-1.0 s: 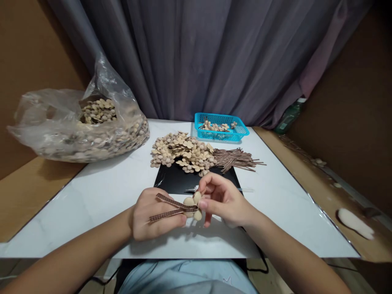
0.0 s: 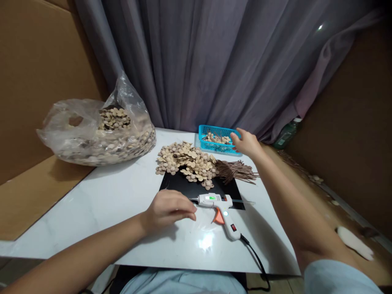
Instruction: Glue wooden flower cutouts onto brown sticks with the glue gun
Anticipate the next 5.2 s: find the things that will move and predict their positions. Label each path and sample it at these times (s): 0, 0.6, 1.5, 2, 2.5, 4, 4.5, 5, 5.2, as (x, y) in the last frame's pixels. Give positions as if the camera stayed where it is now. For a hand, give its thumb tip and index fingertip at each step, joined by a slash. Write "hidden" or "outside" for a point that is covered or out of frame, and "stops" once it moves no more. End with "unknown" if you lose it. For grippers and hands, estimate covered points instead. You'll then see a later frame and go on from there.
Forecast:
white hot glue gun with orange trigger: (221, 207) (221, 207) (221, 207) (221, 207) (221, 207) (220, 207) (271, 187) (301, 175) (293, 176)
left hand: (197, 219)/(196, 213) (199, 235)/(197, 226) unknown
right hand: (227, 132)/(229, 133) (204, 217)/(194, 212) (202, 216)/(196, 223) (217, 192)/(214, 203) (216, 206)/(211, 204) (242, 245)/(239, 233) (292, 219)/(288, 201) (301, 205)/(313, 185) (273, 199)/(271, 187)

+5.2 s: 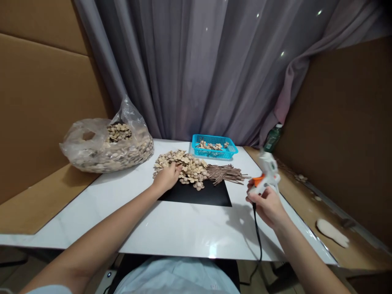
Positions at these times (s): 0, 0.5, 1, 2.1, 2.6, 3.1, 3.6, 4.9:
white hot glue gun with orange trigger: (268, 173) (220, 179) (219, 190) (217, 196) stops
left hand: (185, 169)/(182, 172) (181, 172)/(178, 171) (189, 181)/(184, 184) stops
right hand: (248, 191)/(249, 183) (212, 194)/(209, 185) (214, 201)/(210, 202) (213, 204)/(213, 211) (212, 206)/(215, 215) stops

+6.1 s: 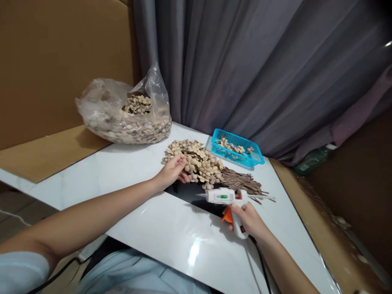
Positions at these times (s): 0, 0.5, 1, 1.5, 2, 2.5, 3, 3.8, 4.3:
white hot glue gun with orange trigger: (232, 203) (223, 208) (226, 211) (233, 215) stops
beige flower cutout: (187, 165) (186, 164) (190, 171) (191, 170) (195, 180) (197, 176) (193, 174) (196, 184) (201, 187)
left hand: (190, 159)/(188, 163) (187, 158)/(188, 163) (189, 163)/(191, 168) (190, 164)/(189, 169) (196, 172)/(197, 177) (196, 170)/(196, 174) (196, 174)/(195, 174) (200, 177)/(200, 183) (202, 180)/(201, 181)
right hand: (229, 203)/(226, 219) (222, 200)/(233, 216) (200, 195)/(195, 195) (229, 234)/(222, 239) (218, 190)/(215, 196) (226, 193)/(221, 194) (213, 191)/(211, 188) (284, 185)/(254, 207) (236, 184)/(233, 185)

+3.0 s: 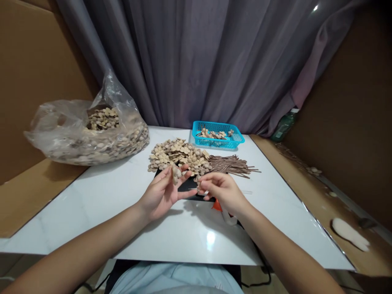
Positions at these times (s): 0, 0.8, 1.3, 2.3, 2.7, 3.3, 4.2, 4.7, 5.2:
beige flower cutout: (176, 174) (181, 183) (188, 183) (194, 193) (193, 205) (196, 219) (201, 216) (200, 211) (198, 210)
folded brown checked strip: hidden hidden hidden (210, 186) (206, 190) (202, 196) (195, 192) (200, 187) (197, 191)
left hand: (179, 173)/(178, 174) (183, 175)/(185, 181) (187, 176)/(188, 178) (190, 190)/(189, 192) (190, 199)/(189, 202) (193, 208)/(195, 212) (198, 212)/(199, 214) (196, 207)/(196, 210) (192, 206)/(194, 206)
right hand: (200, 183)/(199, 181) (255, 158)/(239, 185) (224, 169)/(221, 170) (214, 179)/(215, 176) (210, 180)/(213, 176) (204, 187)/(210, 179) (200, 189)/(202, 189) (208, 176)/(208, 178) (198, 190)/(198, 192)

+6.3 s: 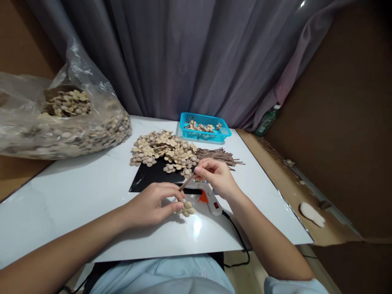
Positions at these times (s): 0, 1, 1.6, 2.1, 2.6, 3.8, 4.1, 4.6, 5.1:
beige flower cutout: (186, 208) (187, 209) (187, 203) (186, 201) (177, 176) (181, 182) (181, 184) (183, 189) (181, 183)
folded brown checked strip: (187, 182) (187, 183) (181, 186) (183, 183) (202, 192) (173, 197) (170, 202) (173, 210) (173, 202)
left hand: (182, 205)/(185, 207) (183, 206)/(185, 209) (182, 200)/(183, 202) (182, 197)/(184, 201) (174, 173)/(175, 173) (178, 183)/(180, 179) (178, 186)/(182, 183) (181, 194)/(184, 185) (179, 187)/(178, 180)
right hand: (195, 170)/(197, 173) (193, 173)/(193, 178) (185, 183)/(186, 183) (190, 179)/(188, 184) (214, 174)/(212, 180) (185, 191)/(184, 192) (182, 190)/(186, 179) (180, 194)/(184, 173) (196, 170)/(192, 176)

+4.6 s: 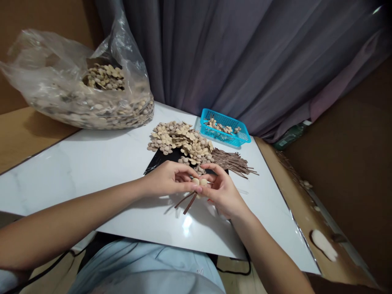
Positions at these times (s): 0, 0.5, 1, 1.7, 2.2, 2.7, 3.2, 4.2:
beige flower cutout: (200, 184) (200, 178) (199, 177) (199, 188) (199, 189) (201, 185) (198, 191) (199, 198)
folded brown checked strip: (187, 202) (189, 195) (189, 198) (203, 168) (202, 168) (201, 166) (193, 214) (191, 231)
left hand: (198, 188)/(201, 181) (199, 181)/(195, 173) (199, 181)/(197, 174) (200, 183)/(197, 185) (200, 182)/(198, 181) (199, 181)/(197, 177) (185, 196)/(192, 205) (188, 212)/(192, 218)
right hand: (197, 189)/(203, 168) (219, 168)/(212, 173) (202, 194)/(198, 190) (203, 188)/(203, 181) (201, 183)/(203, 186) (211, 177)/(211, 173) (220, 192)/(220, 186) (201, 210)/(200, 217)

